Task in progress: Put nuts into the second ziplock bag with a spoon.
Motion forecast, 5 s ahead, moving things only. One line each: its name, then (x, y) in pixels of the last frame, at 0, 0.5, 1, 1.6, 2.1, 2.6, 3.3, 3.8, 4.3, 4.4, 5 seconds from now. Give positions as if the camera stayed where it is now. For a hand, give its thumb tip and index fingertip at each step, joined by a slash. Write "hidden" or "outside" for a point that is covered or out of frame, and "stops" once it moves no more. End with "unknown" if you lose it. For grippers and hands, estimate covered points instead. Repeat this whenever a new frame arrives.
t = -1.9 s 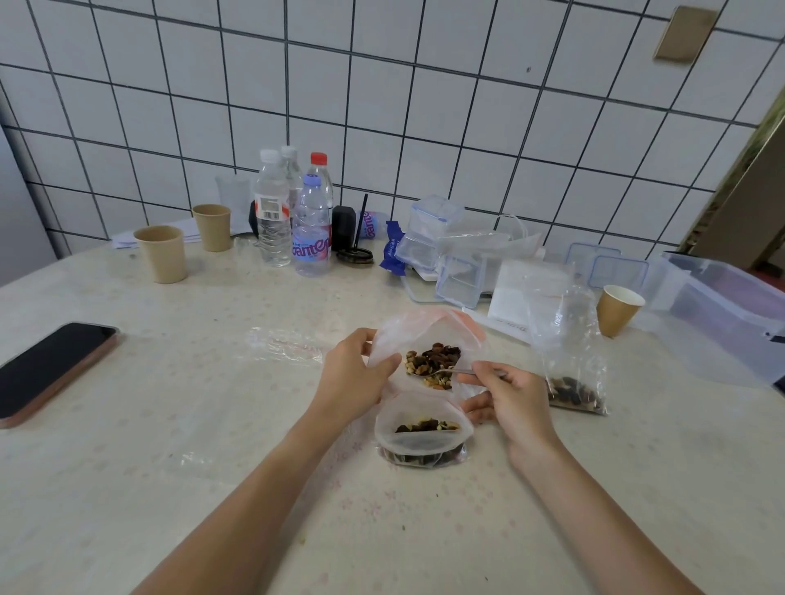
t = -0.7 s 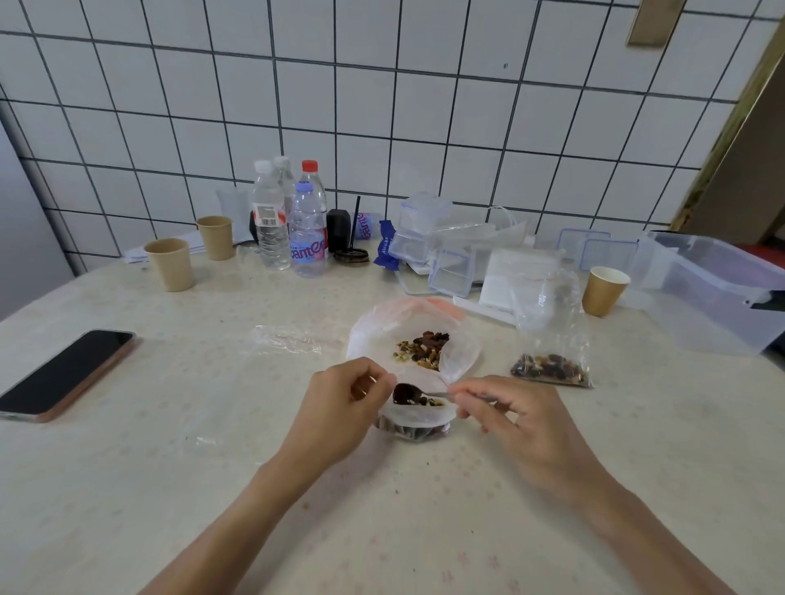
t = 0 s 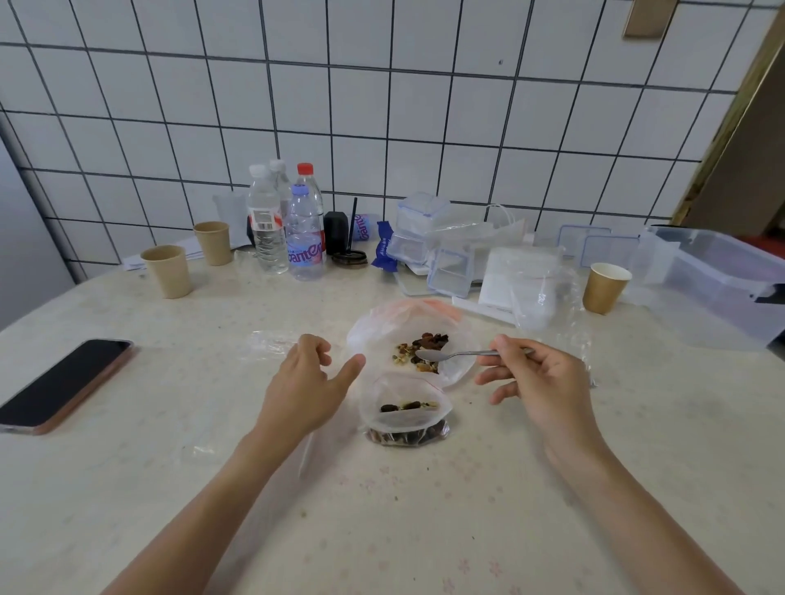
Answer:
metal spoon: (466, 353) (437, 357) (434, 350) (444, 351) (451, 348) (471, 358) (458, 402) (454, 339) (450, 376) (451, 376) (426, 372)
left hand: (359, 353)/(328, 351) (380, 337)/(374, 336) (385, 342)/(383, 336) (380, 338)/(380, 336) (376, 335)/(379, 322) (366, 337)/(345, 317) (384, 383)/(385, 406) (377, 383)/(379, 406) (357, 369)/(372, 383) (356, 372)/(372, 384) (380, 400)/(379, 388)
right hand: (500, 335)/(487, 349) (454, 342)/(445, 361) (453, 339)/(446, 349) (452, 346)/(449, 348) (466, 344)/(463, 346) (497, 348)/(491, 353) (480, 417)/(478, 408) (482, 332)/(478, 332) (479, 365)/(504, 358) (493, 363)/(509, 359) (433, 410)/(440, 413)

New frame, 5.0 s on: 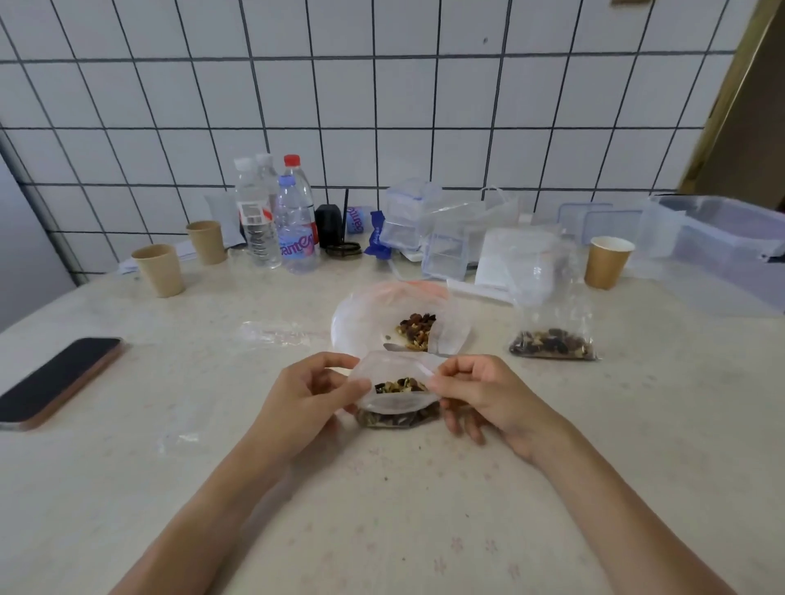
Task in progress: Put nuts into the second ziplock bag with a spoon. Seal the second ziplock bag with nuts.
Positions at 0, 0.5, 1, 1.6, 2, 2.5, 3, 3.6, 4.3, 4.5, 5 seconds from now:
clear ziplock bag with nuts: (397, 391) (423, 383) (419, 369) (413, 377) (416, 372) (413, 377) (412, 377) (422, 369) (426, 375) (422, 371) (419, 370)
left hand: (366, 380)/(365, 368) (397, 352)/(396, 372) (392, 351)/(402, 346) (378, 347)/(372, 364) (405, 358)/(423, 355) (385, 362)/(380, 372) (392, 349)/(388, 349) (390, 331)/(405, 330) (397, 337)/(382, 356) (382, 318)/(392, 341) (371, 345)/(360, 349)
right hand: (423, 388)/(432, 391) (457, 357)/(455, 371) (449, 351)/(450, 362) (442, 362)/(453, 361) (434, 364)/(419, 350) (451, 358)/(452, 342) (447, 351)/(446, 354) (460, 342)/(440, 348) (453, 337)/(462, 350) (459, 330)/(448, 343) (468, 347)/(475, 348)

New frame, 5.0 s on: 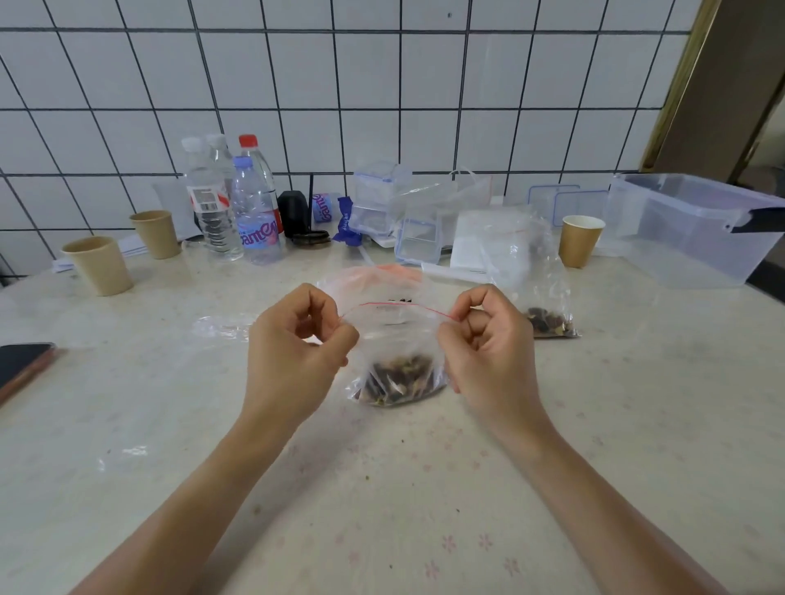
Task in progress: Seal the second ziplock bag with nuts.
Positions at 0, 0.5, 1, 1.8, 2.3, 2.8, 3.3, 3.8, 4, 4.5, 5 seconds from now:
clear ziplock bag with nuts: (397, 356) (394, 353) (398, 353) (400, 369) (440, 482) (427, 441) (429, 438) (411, 405) (406, 399) (409, 381) (399, 378)
left hand: (343, 331)/(330, 335) (347, 309)/(334, 322) (375, 302)/(340, 294) (373, 315)/(342, 296) (391, 314)/(335, 284) (391, 338)/(335, 305) (356, 321)/(345, 293) (343, 314)/(319, 287) (338, 310)/(312, 290) (342, 283)/(327, 287) (381, 372)/(367, 313)
right hand: (449, 327)/(457, 327) (428, 312)/(445, 328) (437, 315)/(460, 315) (404, 319)/(433, 318) (398, 330)/(437, 293) (423, 356)/(491, 309) (426, 366)/(461, 328) (448, 309)/(484, 307) (453, 303)/(464, 302) (447, 264)/(490, 279) (436, 331)/(466, 266)

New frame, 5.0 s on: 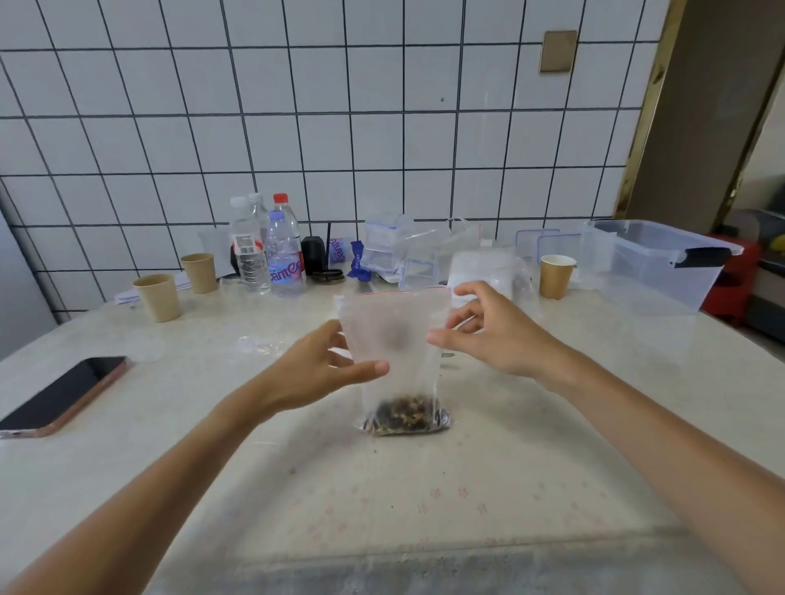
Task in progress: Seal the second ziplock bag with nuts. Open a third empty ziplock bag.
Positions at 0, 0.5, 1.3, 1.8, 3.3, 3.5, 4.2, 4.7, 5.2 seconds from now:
clear ziplock bag with nuts: (399, 364) (414, 348) (515, 317) (513, 309) stops
empty clear ziplock bag: (227, 386) (227, 386) (227, 386) (227, 386) (377, 297) (400, 328) (391, 362) (381, 351) (397, 343)
left hand: (386, 364)/(376, 326) (397, 341)/(407, 355) (421, 406)/(422, 404) (414, 394)/(417, 383) (339, 285)/(339, 281) (381, 317)/(362, 297) (369, 318)/(356, 322) (351, 309)/(340, 325) (352, 313)/(346, 316)
right hand: (426, 336)/(449, 292) (435, 359)/(426, 380) (535, 323)/(525, 330) (483, 318)/(481, 311) (420, 296)/(418, 297) (434, 302)/(428, 294) (395, 340)/(397, 327) (413, 332)/(410, 328) (427, 318)/(427, 315)

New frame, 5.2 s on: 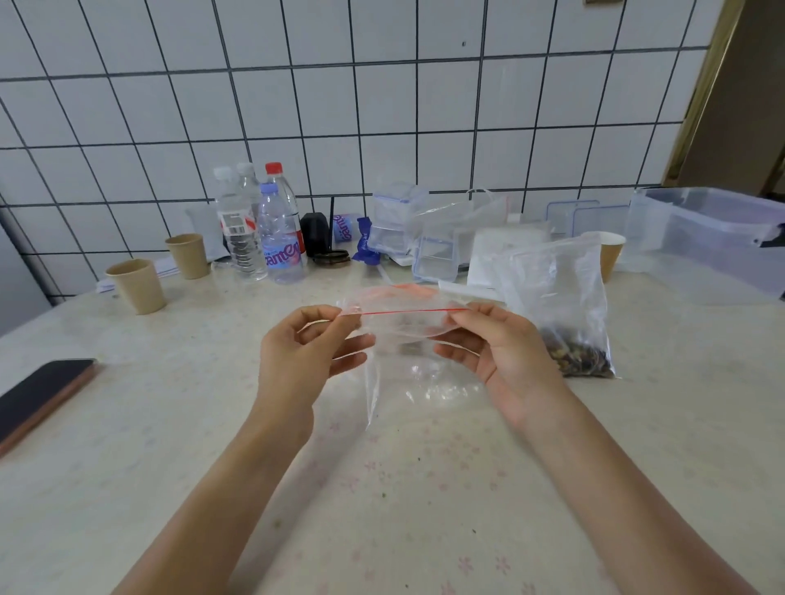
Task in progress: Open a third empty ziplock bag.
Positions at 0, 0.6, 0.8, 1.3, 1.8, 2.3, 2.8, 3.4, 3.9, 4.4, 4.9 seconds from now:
empty clear ziplock bag: (411, 356) (471, 335) (423, 344) (411, 347) (413, 334) (405, 332) (405, 329) (412, 322) (406, 325) (397, 309) (408, 329)
left hand: (353, 312)/(345, 316) (305, 292)/(305, 306) (328, 283)/(349, 316) (361, 312)/(343, 331) (367, 315)/(381, 315) (382, 332)/(390, 337) (357, 315)/(339, 317) (370, 321)/(383, 317) (362, 320)/(382, 316) (356, 319)/(343, 320) (373, 328)/(378, 326)
right hand: (450, 318)/(449, 315) (503, 288)/(509, 304) (477, 288)/(469, 335) (472, 301)/(473, 325) (457, 298)/(458, 314) (439, 315)/(440, 319) (458, 311)/(464, 312) (454, 307)/(437, 304) (452, 308)/(428, 298) (450, 310)/(456, 316) (453, 320)/(443, 323)

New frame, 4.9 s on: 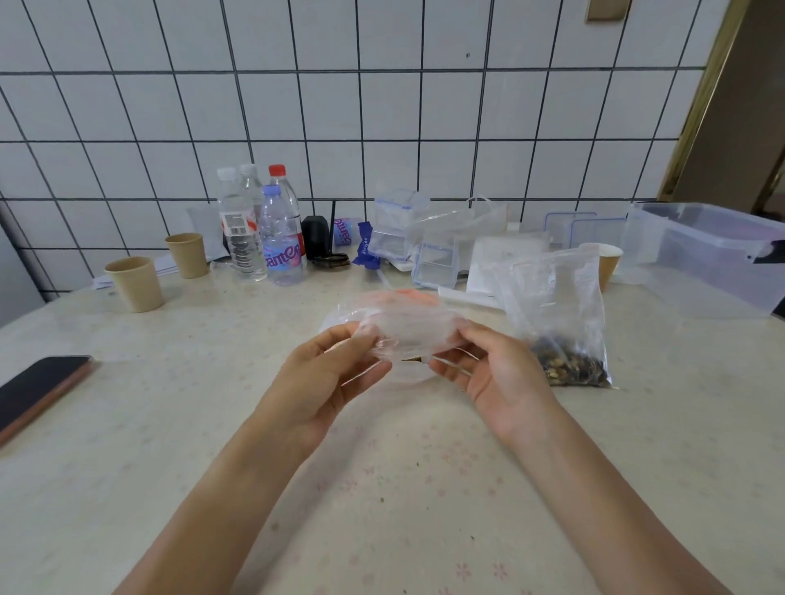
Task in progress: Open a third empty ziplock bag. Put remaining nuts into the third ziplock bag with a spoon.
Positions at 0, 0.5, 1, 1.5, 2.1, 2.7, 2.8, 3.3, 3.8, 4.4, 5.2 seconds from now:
metal spoon: (404, 360) (404, 360) (404, 360) (404, 360) (404, 360) (404, 360) (406, 360) (418, 362) (416, 336) (453, 333) (457, 318)
empty clear ziplock bag: (410, 334) (406, 339) (414, 335) (412, 361) (400, 415) (403, 414) (420, 401) stops
white and orange plastic bag of nuts: (390, 319) (390, 319) (390, 319) (390, 319) (390, 319) (390, 319) (390, 319) (390, 319) (390, 319) (424, 328) (422, 331)
left hand: (376, 332)/(379, 330) (369, 331)/(377, 330) (385, 330)/(396, 328) (370, 345)/(370, 344) (412, 417)/(392, 387) (410, 401)/(386, 381) (397, 364)/(380, 357) (356, 325)/(342, 332) (365, 303)/(343, 286) (438, 313)/(422, 298) (398, 304)/(382, 307)
right hand: (454, 326)/(444, 329) (444, 334)/(422, 330) (447, 311)/(429, 308) (452, 347)/(449, 351) (427, 390)/(400, 399) (409, 394)/(407, 390) (423, 348)/(424, 356) (447, 354)/(451, 357) (440, 313)/(430, 326) (471, 312)/(472, 317) (476, 299)/(466, 314)

